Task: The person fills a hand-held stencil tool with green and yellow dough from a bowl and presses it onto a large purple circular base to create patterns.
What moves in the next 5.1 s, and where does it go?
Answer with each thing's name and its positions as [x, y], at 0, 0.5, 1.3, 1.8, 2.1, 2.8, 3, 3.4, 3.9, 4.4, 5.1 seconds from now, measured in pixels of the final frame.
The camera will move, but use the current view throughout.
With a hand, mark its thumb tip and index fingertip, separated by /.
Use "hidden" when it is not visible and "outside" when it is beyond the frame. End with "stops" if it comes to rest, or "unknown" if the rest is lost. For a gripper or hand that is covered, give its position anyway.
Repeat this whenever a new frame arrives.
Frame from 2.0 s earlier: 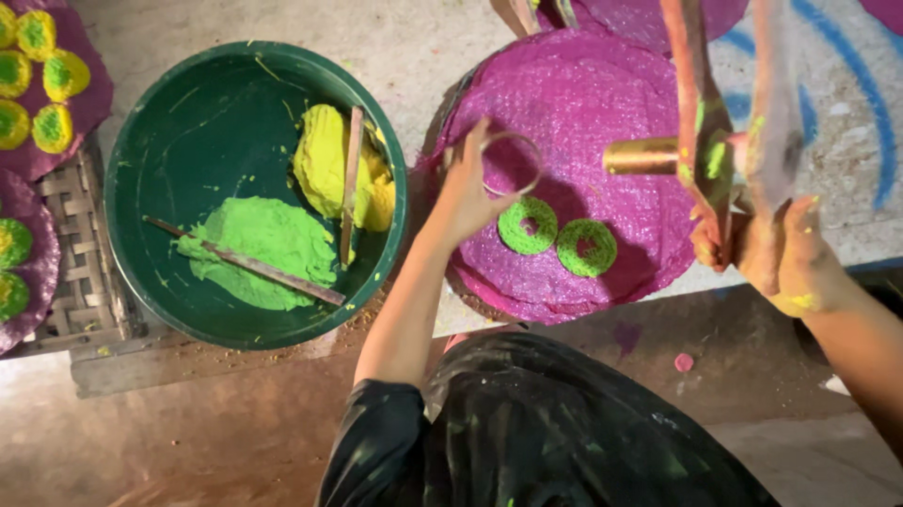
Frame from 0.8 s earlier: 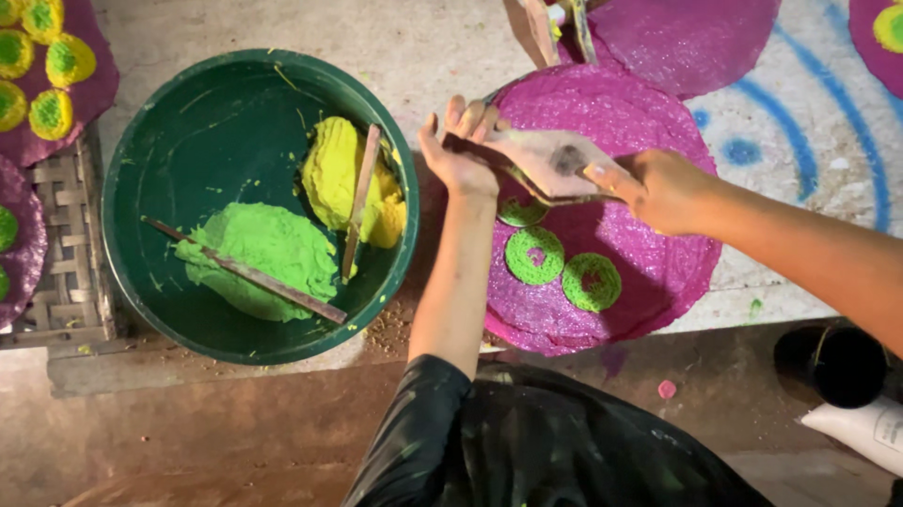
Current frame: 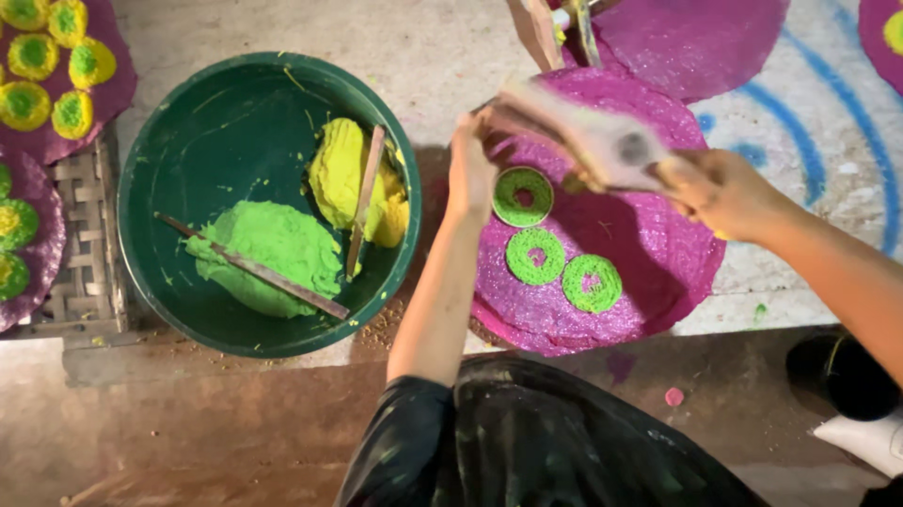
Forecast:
wooden dough press with brass nozzle: [600, 145] [809, 182] outside [368, 335] [189, 233] [141, 247] [129, 241] [167, 239] [191, 242] [175, 230] [119, 235]
small round ring mould: [522, 196] [539, 160] [570, 111] stops
long wooden spatula stick: [254, 268] [254, 268] [254, 268] [254, 268] [254, 268] [278, 236] [302, 274] [331, 220] [177, 229] [156, 224] [123, 236]
lump of green dough: [268, 256] [268, 256] [268, 256] [268, 256] [268, 256] [253, 251] [232, 247] [212, 270] [31, 330] stops
left hand: [468, 117]/[499, 110] [564, 183]/[522, 114] [635, 499]/[616, 467] [320, 381]/[361, 339] [220, 267]/[230, 254] [179, 242]/[133, 231] [165, 237]/[126, 231] [191, 257]/[146, 221] [216, 270]/[202, 230] [208, 252]/[180, 206] [158, 245]/[119, 213]
right hand: [657, 158]/[665, 198] [890, 253]/[775, 245] outside [577, 270]/[579, 260] [211, 157]/[120, 90] [316, 245]/[284, 220] [347, 291]/[301, 263] [350, 231]/[363, 224] [180, 256]/[171, 242] [134, 266]/[149, 253] [136, 258]/[151, 234]

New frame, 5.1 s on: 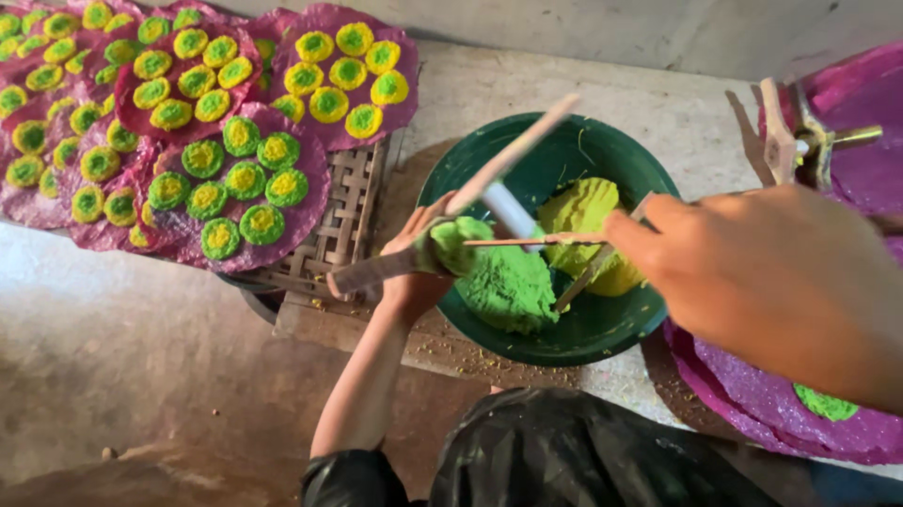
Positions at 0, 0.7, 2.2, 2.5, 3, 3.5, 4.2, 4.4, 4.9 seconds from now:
wooden dough press with brass nozzle: [454, 228] [481, 230] [414, 196] [381, 180] [735, 339] outside outside outside outside
small round ring mould: [799, 238] [799, 238] [799, 238] [799, 238] [799, 238] [799, 238] [799, 238] [799, 238] [813, 331]
long wooden spatula stick: [621, 237] [616, 246] [530, 278] [543, 330] stops
large round purple tray of sheets: [804, 331] [804, 331] [804, 331] [804, 331] [804, 331] [804, 331] [779, 312] [816, 325] [900, 327]
left hand: [478, 245]/[469, 211] [500, 245]/[491, 203] [437, 206]/[376, 160] [411, 209]/[398, 186] [656, 380]/[670, 324] [896, 442]/outside [693, 245]/[673, 227] [702, 315]/[664, 280] [758, 396]/[778, 351]
right hand: [643, 258]/[627, 241] [554, 258]/[552, 233] [540, 293]/[524, 258] [558, 304]/[540, 263] [823, 380]/outside outside outside outside outside

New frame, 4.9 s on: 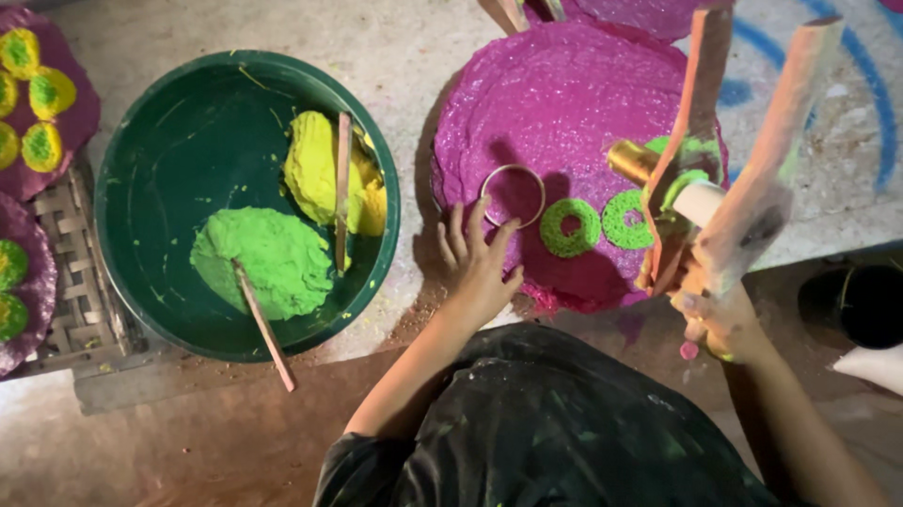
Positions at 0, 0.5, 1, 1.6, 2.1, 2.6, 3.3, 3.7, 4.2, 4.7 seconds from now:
wooden dough press with brass nozzle: [701, 201] [573, 221] [509, 168] [513, 155] [558, 167] [691, 181] [685, 176] [570, 144] [500, 111] [498, 91]
small round ring mould: [512, 197] [483, 199] [483, 199] [483, 199] [483, 199] [504, 198] [501, 123] [498, 131] [493, 141] [493, 141]
left hand: [521, 272]/[517, 222] [388, 143]/[474, 99] [358, 130]/[382, 111] [378, 91]/[402, 92] [427, 118]/[464, 92] [516, 235]/[495, 157] [506, 156]/[483, 84] [416, 61]/[474, 30] [353, 71]/[386, 78] [356, 42]/[385, 56]
right hand: [686, 297]/[660, 240] [645, 242]/[604, 289] [564, 188]/[586, 230] [554, 178]/[562, 200] [613, 189]/[640, 232] [761, 239]/[668, 222] [759, 242]/[677, 232] [620, 157]/[612, 202] [535, 118]/[575, 167] [527, 98]/[532, 106]

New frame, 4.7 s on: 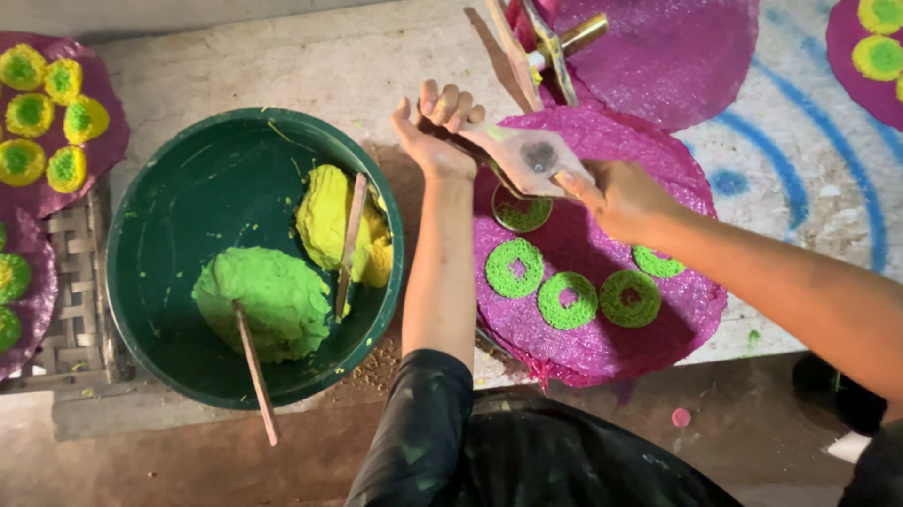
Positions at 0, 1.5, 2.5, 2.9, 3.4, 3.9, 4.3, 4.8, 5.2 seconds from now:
wooden dough press with brass nozzle: [531, 161] [772, 260] outside [77, 361] [80, 299] [68, 310] [58, 299] [159, 303] [97, 316]
small round ring mould: [522, 204] [564, 211] [547, 244] stops
long wooden spatula stick: [255, 373] [255, 373] [255, 373] [255, 373] [276, 275] [225, 285] [268, 339] [168, 258] [125, 314]
left hand: [401, 99]/[427, 114] [555, 258]/[546, 213] [225, 478]/[236, 447] [53, 435]/[101, 398] [112, 305]/[86, 296] [103, 305]/[63, 292] [98, 300]/[52, 284] [185, 336]/[142, 277] [135, 328]/[95, 283]
right hand: [559, 173]/[560, 176] [819, 346]/[734, 326] outside/[350, 491] [49, 264]/outside [284, 277]/[299, 267] [250, 289]/[242, 276] [311, 344]/[291, 333] [173, 300]/[182, 283] [174, 326]/[165, 310]

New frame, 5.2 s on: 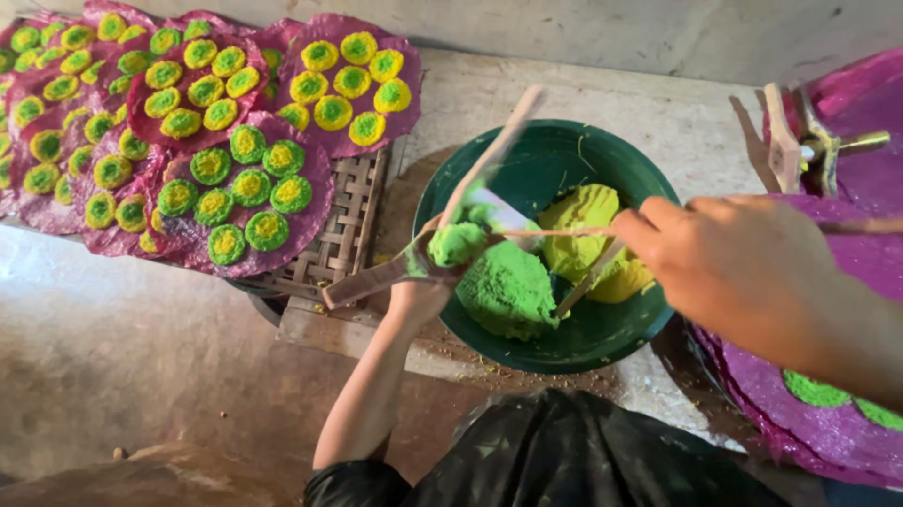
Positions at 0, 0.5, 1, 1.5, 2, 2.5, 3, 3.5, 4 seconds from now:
wooden dough press with brass nozzle: [449, 237] [481, 248] [491, 258] [489, 254] [428, 196] [394, 192] [639, 272] [785, 440] outside
long wooden spatula stick: [663, 230] [665, 226] [620, 245] [600, 256] [527, 282] [523, 287] [491, 308] stops
left hand: [478, 256]/[456, 210] [502, 274]/[497, 226] [518, 276]/[504, 223] [500, 272]/[489, 219] [450, 215]/[415, 174] [396, 194]/[375, 170] [590, 344]/[613, 304] [720, 430]/[718, 390] outside
right hand: [656, 254]/[627, 242] [599, 255]/[592, 253] [547, 271]/[551, 267] [526, 279]/[527, 268] [532, 290]/[514, 254] [542, 303]/[519, 273] [751, 218]/[666, 157] outside outside

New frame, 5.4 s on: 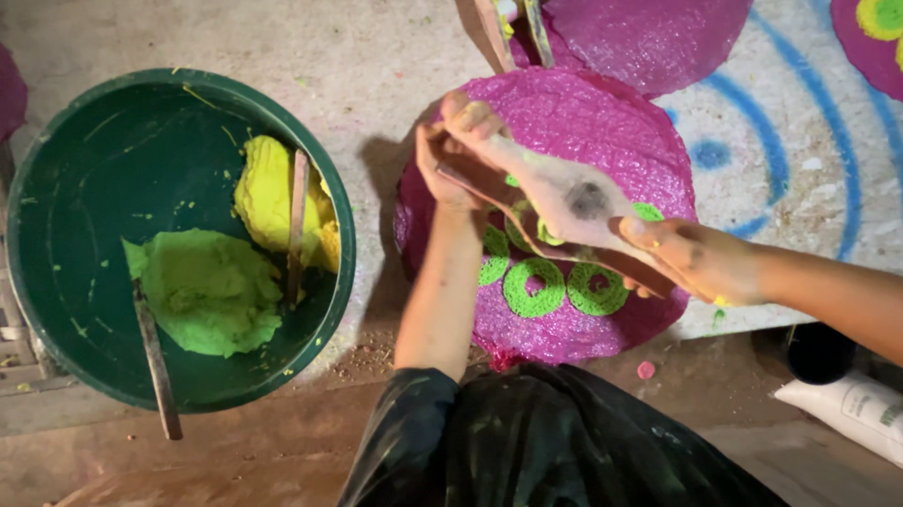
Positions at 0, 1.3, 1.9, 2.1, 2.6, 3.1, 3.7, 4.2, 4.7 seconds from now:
wooden dough press with brass nozzle: [567, 208] [757, 237] [798, 267] [764, 255] [640, 147] [634, 141] [642, 156] [843, 172] [808, 172]
small round ring mould: [533, 230] [549, 216] [596, 164] [609, 172] [589, 179] [589, 179] [589, 179] [609, 163] [555, 121]
left hand: [425, 124]/[449, 120] [559, 248]/[533, 156] [590, 204]/[596, 97] [644, 192]/[606, 79] [499, 32]/[531, 49] [518, 43]/[537, 54] [533, 57]/[560, 56] [603, 205]/[607, 106] [561, 165]/[540, 47]
right hand: [621, 221]/[641, 290] [858, 312]/[741, 283] [880, 359]/[764, 303] [838, 325]/[734, 295] [691, 162]/[683, 232] [684, 164]/[702, 216] [689, 181]/[695, 236] outside/[802, 212] [900, 235]/[762, 217]

